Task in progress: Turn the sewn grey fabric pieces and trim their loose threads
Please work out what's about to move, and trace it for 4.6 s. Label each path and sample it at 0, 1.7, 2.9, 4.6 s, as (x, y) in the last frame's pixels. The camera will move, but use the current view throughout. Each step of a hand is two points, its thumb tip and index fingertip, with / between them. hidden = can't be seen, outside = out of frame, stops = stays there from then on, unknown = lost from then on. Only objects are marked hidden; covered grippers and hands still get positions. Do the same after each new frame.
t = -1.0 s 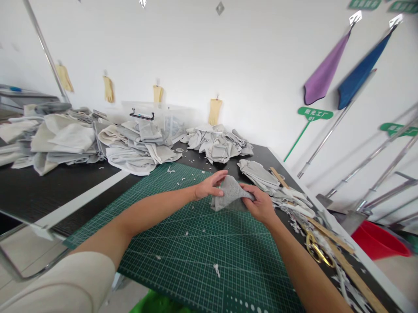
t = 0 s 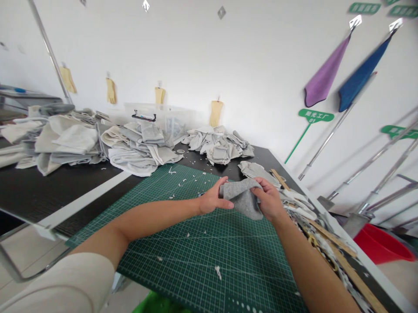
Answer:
small folded grey fabric piece: (242, 197) (231, 194) (232, 197) hidden
left hand: (232, 206)/(230, 178) (224, 186)/(227, 182) (228, 189)/(230, 185) (178, 153)/(176, 150)
right hand: (251, 186)/(250, 184) (243, 196)/(243, 190) (243, 196)/(241, 190) (242, 202)/(241, 204)

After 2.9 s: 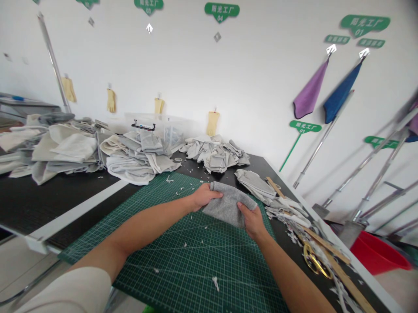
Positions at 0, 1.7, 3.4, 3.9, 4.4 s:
large hemmed grey fabric piece: (255, 185) (255, 185) hidden (247, 178) (256, 170)
left hand: (225, 197)/(226, 192) (176, 162)/(174, 158) (198, 193)/(196, 187) (198, 194)/(196, 187) (193, 188)/(195, 180)
right hand: (238, 203)/(236, 197) (238, 209)/(237, 211) unknown

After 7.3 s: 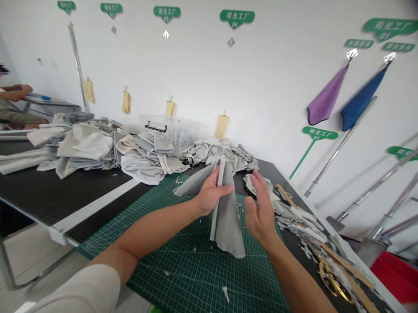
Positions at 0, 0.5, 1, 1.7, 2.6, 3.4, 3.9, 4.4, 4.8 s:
large hemmed grey fabric piece: (222, 202) (216, 201) (220, 199) (226, 194) (239, 219) (240, 234) (245, 228) (252, 232) (253, 234)
left hand: (234, 188)/(230, 167) (232, 184)/(227, 162) (232, 184)/(225, 160) (244, 203)/(238, 171) (239, 199)/(240, 171) (238, 215)/(246, 203) (231, 195)/(234, 196) (242, 206)/(242, 199) (234, 207)/(235, 205)
right hand: (245, 199)/(249, 177) (232, 245)/(227, 237) (225, 248)/(220, 236) (229, 219)/(237, 210) (254, 211)/(265, 225) (266, 227)/(281, 243) (285, 215)/(291, 230) (276, 210)/(288, 227) (282, 208)/(291, 224)

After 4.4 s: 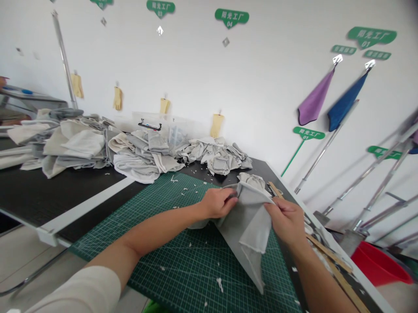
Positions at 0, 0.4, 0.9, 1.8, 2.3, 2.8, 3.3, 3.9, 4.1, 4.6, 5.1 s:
large hemmed grey fabric piece: (243, 224) (244, 227) (250, 196) (253, 195) (241, 212) (232, 208) (234, 216) (234, 214) (231, 214) (230, 216) (239, 219)
left hand: (235, 202)/(235, 195) (228, 202)/(228, 201) (220, 163)/(218, 161) (213, 149)/(214, 147) (219, 165)/(220, 165) (219, 175)/(220, 168) (234, 191)/(242, 179) (236, 186)/(242, 185) (237, 186)/(242, 184) (238, 190)/(237, 187) (227, 196)/(227, 193)
right hand: (265, 204)/(275, 218) (270, 201)/(278, 216) (298, 188)/(298, 191) unknown

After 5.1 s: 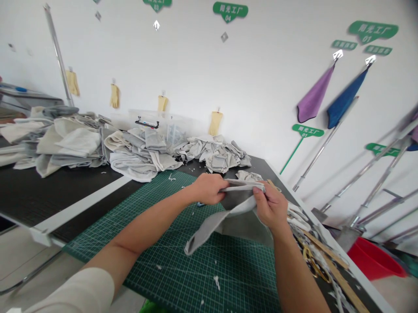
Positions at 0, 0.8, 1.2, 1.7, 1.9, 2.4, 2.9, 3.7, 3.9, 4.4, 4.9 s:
large hemmed grey fabric piece: (236, 217) (234, 215) (239, 207) (244, 232) (248, 223) (247, 216) (231, 263) (247, 193) (237, 225) (230, 256) (231, 260)
left hand: (224, 194)/(225, 191) (216, 169)/(215, 172) (221, 168)/(218, 166) (226, 166)/(223, 163) (226, 166)/(225, 165) (209, 197)/(213, 196) (180, 267)/(186, 270) (223, 180)/(226, 179) (207, 222)/(208, 221) (186, 277)/(199, 270) (221, 250)/(226, 241)
right hand: (255, 190)/(251, 192) (271, 189)/(268, 182) (283, 188)/(280, 183) (294, 186)/(292, 186) (289, 179)/(284, 179) (285, 232)/(275, 221) outside (277, 207)/(273, 203) (266, 256)/(258, 252) outside/(250, 307) (248, 224)/(247, 222)

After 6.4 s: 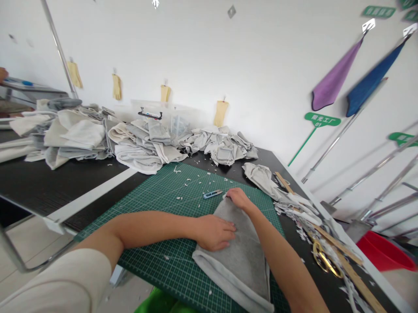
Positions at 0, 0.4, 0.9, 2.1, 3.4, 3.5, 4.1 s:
large hemmed grey fabric piece: (236, 250) (236, 253) (236, 253) (236, 257) (246, 257) (246, 257) (247, 263)
left hand: (228, 247)/(236, 240) (228, 248)/(236, 242) (228, 247)/(234, 242) (252, 211)/(254, 201) (259, 205)/(263, 206) (259, 205)/(264, 206) (268, 217)/(274, 216)
right hand: (225, 195)/(227, 195) (225, 197)/(225, 200) (222, 196)/(226, 200) (231, 227)/(226, 219) (270, 225)/(271, 225) (269, 228)/(270, 229) (271, 219)/(271, 227)

